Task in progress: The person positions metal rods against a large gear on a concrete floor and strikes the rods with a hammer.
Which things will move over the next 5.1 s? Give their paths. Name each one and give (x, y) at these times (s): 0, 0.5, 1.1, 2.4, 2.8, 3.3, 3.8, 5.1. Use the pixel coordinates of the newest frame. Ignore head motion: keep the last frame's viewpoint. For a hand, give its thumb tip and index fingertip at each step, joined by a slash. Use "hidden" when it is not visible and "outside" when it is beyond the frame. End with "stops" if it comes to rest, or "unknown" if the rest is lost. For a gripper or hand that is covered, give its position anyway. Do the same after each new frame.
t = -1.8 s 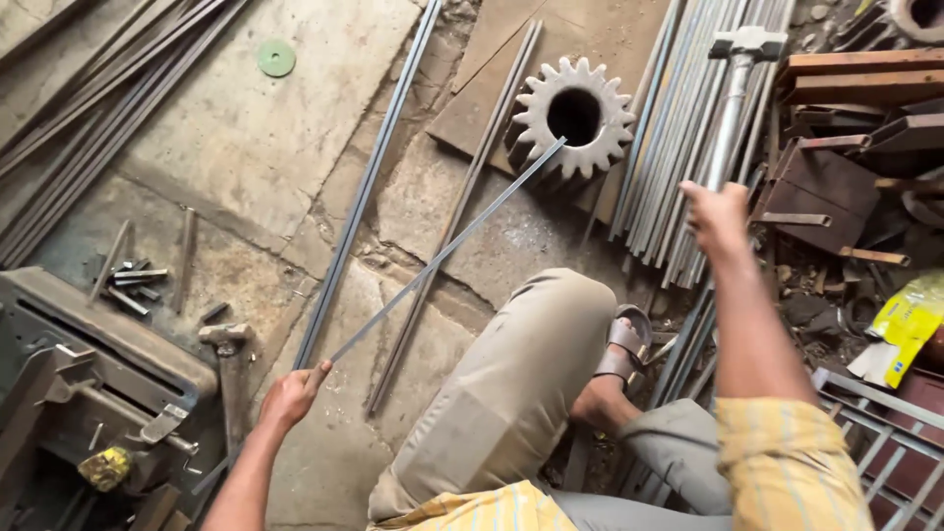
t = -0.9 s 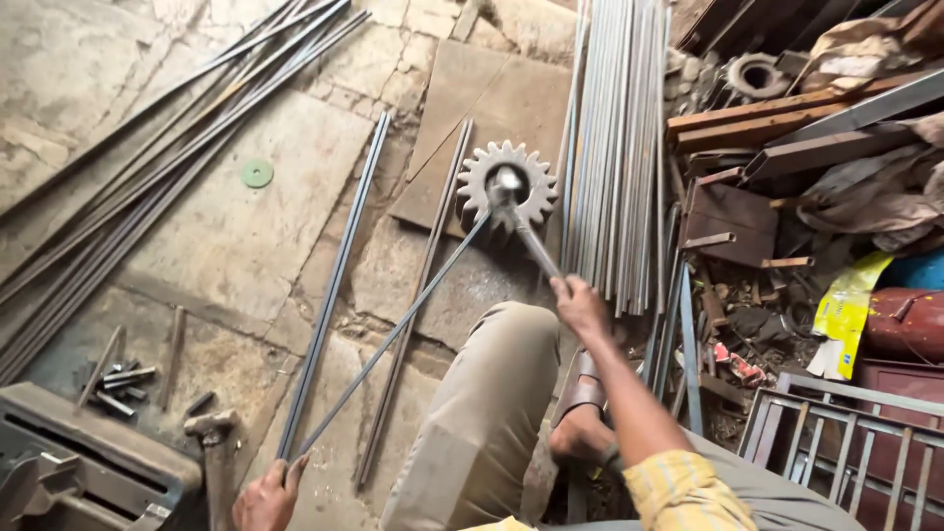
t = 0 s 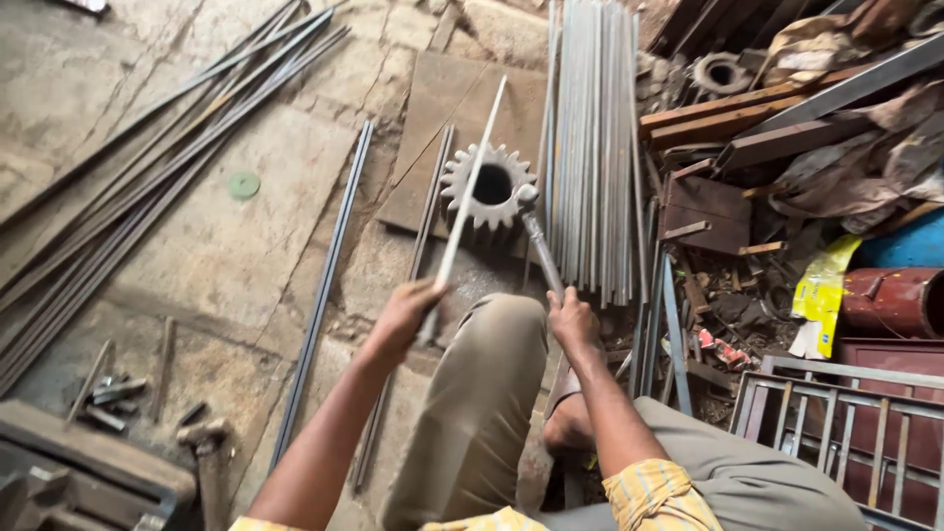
metal-handled hammer: (540, 243) (540, 213) (532, 217) (528, 239) (515, 268) (485, 265) (479, 288) (481, 269)
square steel rod: (465, 207) (528, 154) (512, 173) (503, 158) (523, 134) (554, 110) hidden hidden
square steel rod: (323, 295) (323, 295) (323, 295) (323, 295) (323, 295) (323, 295) (312, 266) (400, 261)
left hand: (441, 287)/(456, 290) (552, 216)/(595, 209) (516, 214)/(551, 229) (458, 242)/(454, 248) (466, 225)/(460, 229) (553, 232)/(548, 209) (312, 313)/(302, 306) (393, 284)/(392, 280)
right hand: (551, 292)/(565, 297) (563, 294)/(572, 297) (556, 292)/(561, 308) (540, 288)/(544, 313) (526, 356)/(533, 375) (518, 375)/(526, 388) (509, 366)/(516, 373) (511, 348)/(515, 342)

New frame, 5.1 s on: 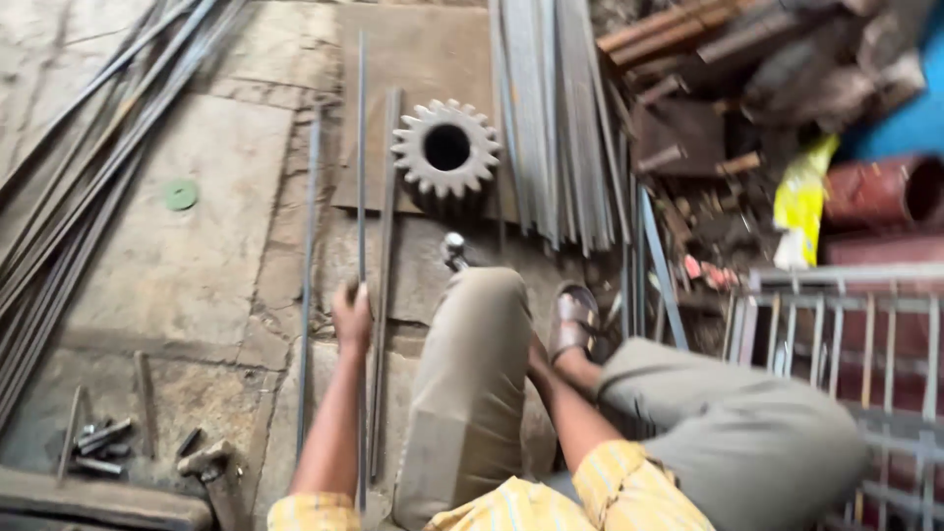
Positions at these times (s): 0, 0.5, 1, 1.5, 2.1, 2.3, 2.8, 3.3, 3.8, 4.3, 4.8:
metal-handled hammer: (456, 254) (451, 260) (472, 284) (473, 289) (467, 289) (456, 288) (467, 254) (462, 262) (458, 270) (460, 272) (459, 247)
square steel rod: (361, 265) (434, 247) (485, 196) (516, 208) (474, 232) (440, 230) (456, 196) (493, 207) (429, 130) (353, 118) (365, 152)
left hand: (366, 286)/(364, 282) (396, 287)/(401, 290) (396, 289)/(399, 287) (419, 291)/(426, 291) (400, 305)/(395, 304) (377, 315)/(370, 312) (399, 305)/(398, 306) (487, 242)/(501, 252) (524, 171)/(544, 199) (497, 129)/(519, 149) (462, 153)/(499, 150)
right hand: (499, 329)/(502, 321) (491, 340)/(492, 345) (465, 323)/(467, 341) (463, 326)/(465, 344) (462, 327)/(466, 343) (457, 327)/(464, 339) (498, 336)/(501, 356) (500, 351)/(505, 344) (506, 363)/(509, 361) (506, 364)/(514, 368) (507, 360)/(518, 372)

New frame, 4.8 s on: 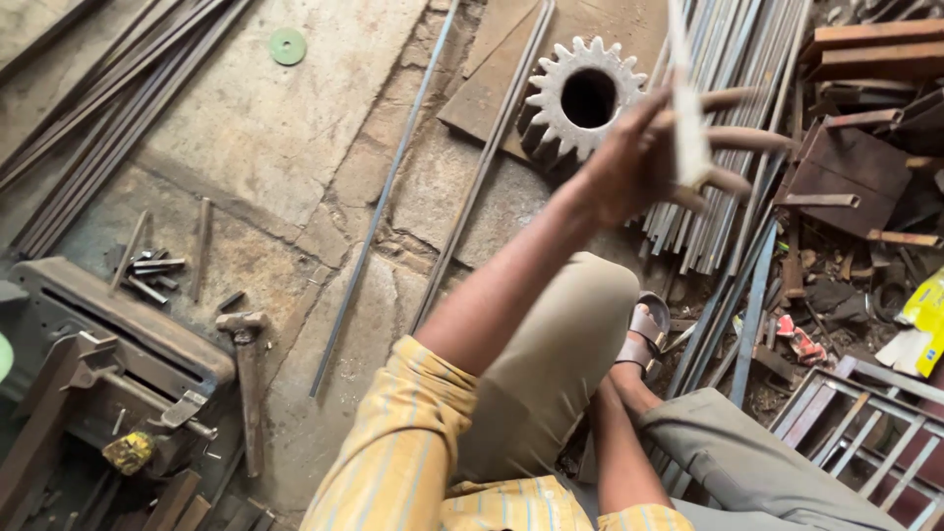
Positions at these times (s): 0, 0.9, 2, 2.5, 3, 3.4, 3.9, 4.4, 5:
metal-handled hammer: (560, 198) (596, 134) (612, 187) (616, 166) (620, 159) (651, 142) (605, 125) (585, 139) (599, 153)
square steel rod: (684, 89) (543, 118) (581, 122) (708, 111) (653, 123) (535, 121) (571, 82) (539, 124) (620, 126)
left hand: (662, 106)/(705, 117) (451, 252)/(451, 255) (566, 196)/(579, 201) (722, 174)/(764, 209) (634, 203)/(668, 217) (475, 252)/(480, 264) (521, 179)/(523, 191) (485, 243)/(489, 253) (608, 209)/(623, 226)
right hand: (565, 329)/(570, 343) (612, 179)/(609, 203) (616, 240)/(613, 266) (621, 253)/(633, 270) (635, 255)/(649, 269) (651, 230)/(623, 251) (620, 181)/(607, 210) (604, 186)/(595, 218) (605, 233)/(605, 253)

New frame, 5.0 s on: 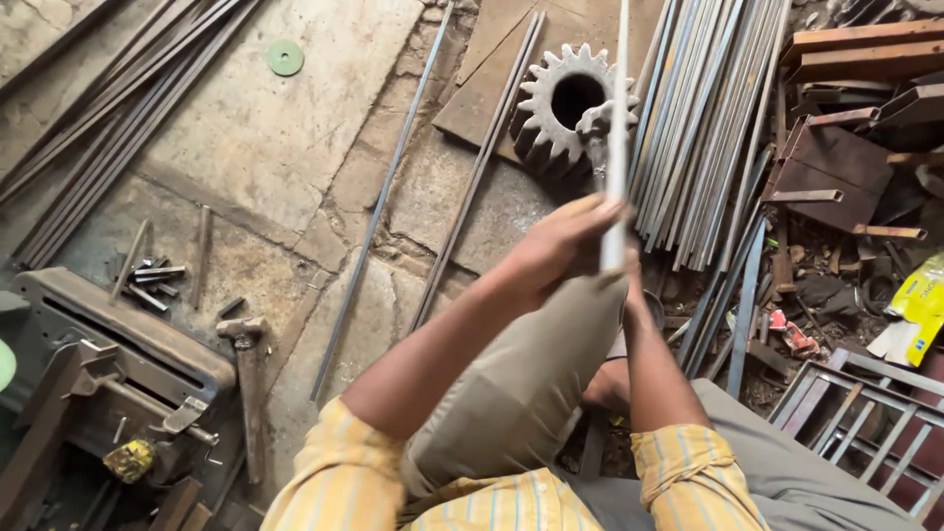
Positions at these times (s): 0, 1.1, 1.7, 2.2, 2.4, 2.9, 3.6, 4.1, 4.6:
metal-handled hammer: (597, 155) (729, 97) (617, 143) (596, 135) (598, 156) (598, 162) (751, 95) (630, 80) (628, 119)
square steel rod: (619, 125) (555, 110) (546, 122) (657, 120) (701, 128) (706, 124) (500, 162) (455, 198) (440, 221)
left hand: (609, 205)/(624, 223) (498, 229)/(499, 241) (488, 255)/(490, 265) (643, 133)/(683, 123) (676, 118)/(724, 122) (681, 96)/(715, 151) (461, 200)/(457, 199) (417, 239)/(417, 240) (400, 265)/(397, 260)
right hand: (604, 234)/(605, 254) (697, 199)/(658, 211) (615, 211)/(607, 242) (603, 242)/(591, 268) (600, 246)/(589, 272) (605, 248)/(592, 277) (702, 203)/(660, 212) (642, 158)/(622, 188) (626, 187)/(614, 220)

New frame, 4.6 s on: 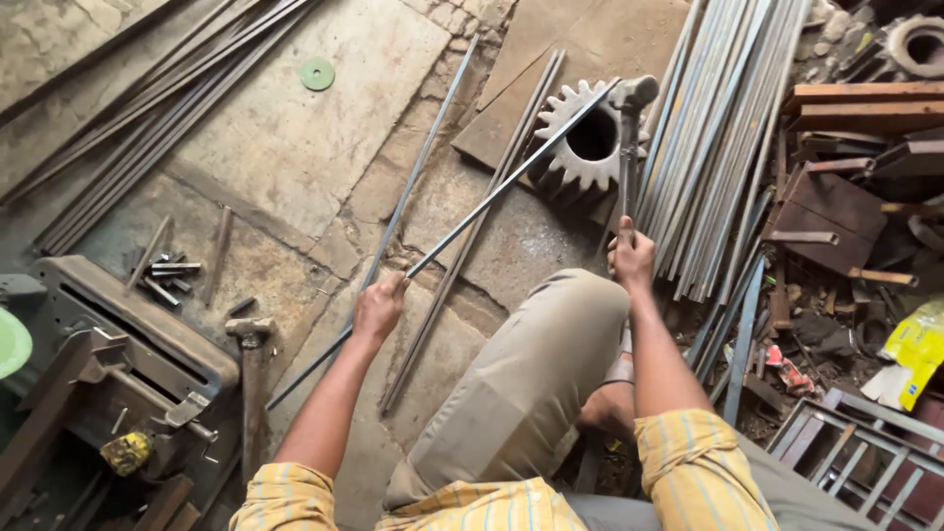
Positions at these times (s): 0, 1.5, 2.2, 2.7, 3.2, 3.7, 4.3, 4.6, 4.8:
metal-handled hammer: (628, 155) (611, 217) (603, 184) (596, 178) (601, 202) (720, 125) (697, 75) (707, 68) (621, 120)
square steel rod: (447, 240) (650, 124) (710, 131) (682, 127) (547, 161) (523, 177) (493, 214) (449, 274) (443, 288)
left hand: (406, 280)/(403, 276) (628, 181)/(646, 149) (715, 177)/(749, 198) (692, 157)/(715, 197) (545, 182)/(546, 196) (435, 311)/(436, 326) (399, 349)/(395, 346) (387, 363)/(380, 353) (385, 367)/(379, 357)
right hand: (625, 217)/(613, 248) (615, 256)/(611, 287) (606, 275)/(625, 257) (611, 269)/(620, 260) (606, 254)/(598, 287) (670, 222)/(640, 234) (685, 144)/(653, 169) (678, 124)/(651, 154) (623, 161)/(612, 197)

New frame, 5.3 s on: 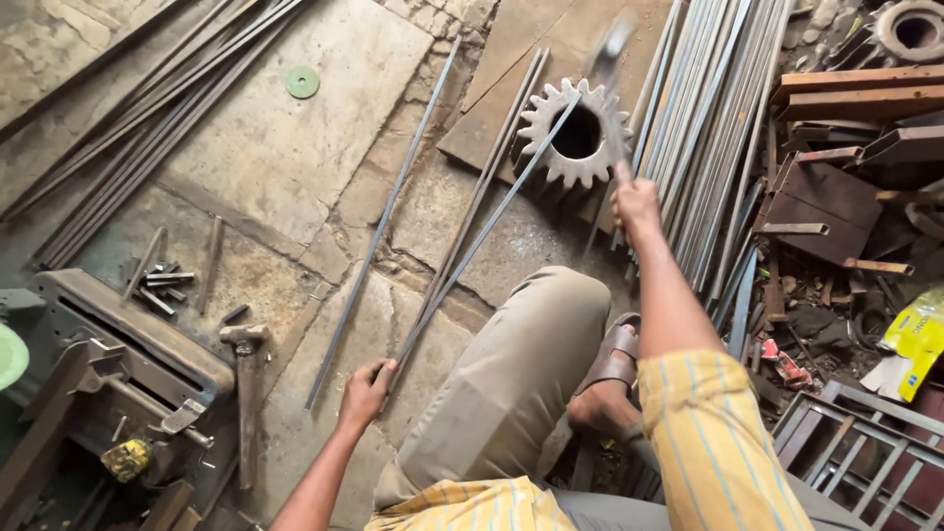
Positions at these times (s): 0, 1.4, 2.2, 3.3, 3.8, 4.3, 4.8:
metal-handled hammer: (612, 111) (627, 187) (637, 212) (617, 209) (554, 251) stops
square steel rod: (479, 239) (711, 154) (565, 182) (536, 164) (654, 99) (675, 91) hidden
left hand: (392, 363)/(392, 364) (712, 195)/(740, 229) (533, 252)/(536, 273) (406, 315)/(402, 333) (524, 201)/(514, 207) (620, 215)/(622, 196) (376, 272)/(357, 263)
right hand: (630, 159)/(622, 195) (631, 281)/(633, 273) (641, 270)/(630, 296) (618, 266)/(610, 294) (566, 343)/(552, 349) (578, 342)/(558, 346) (568, 357)/(552, 370)

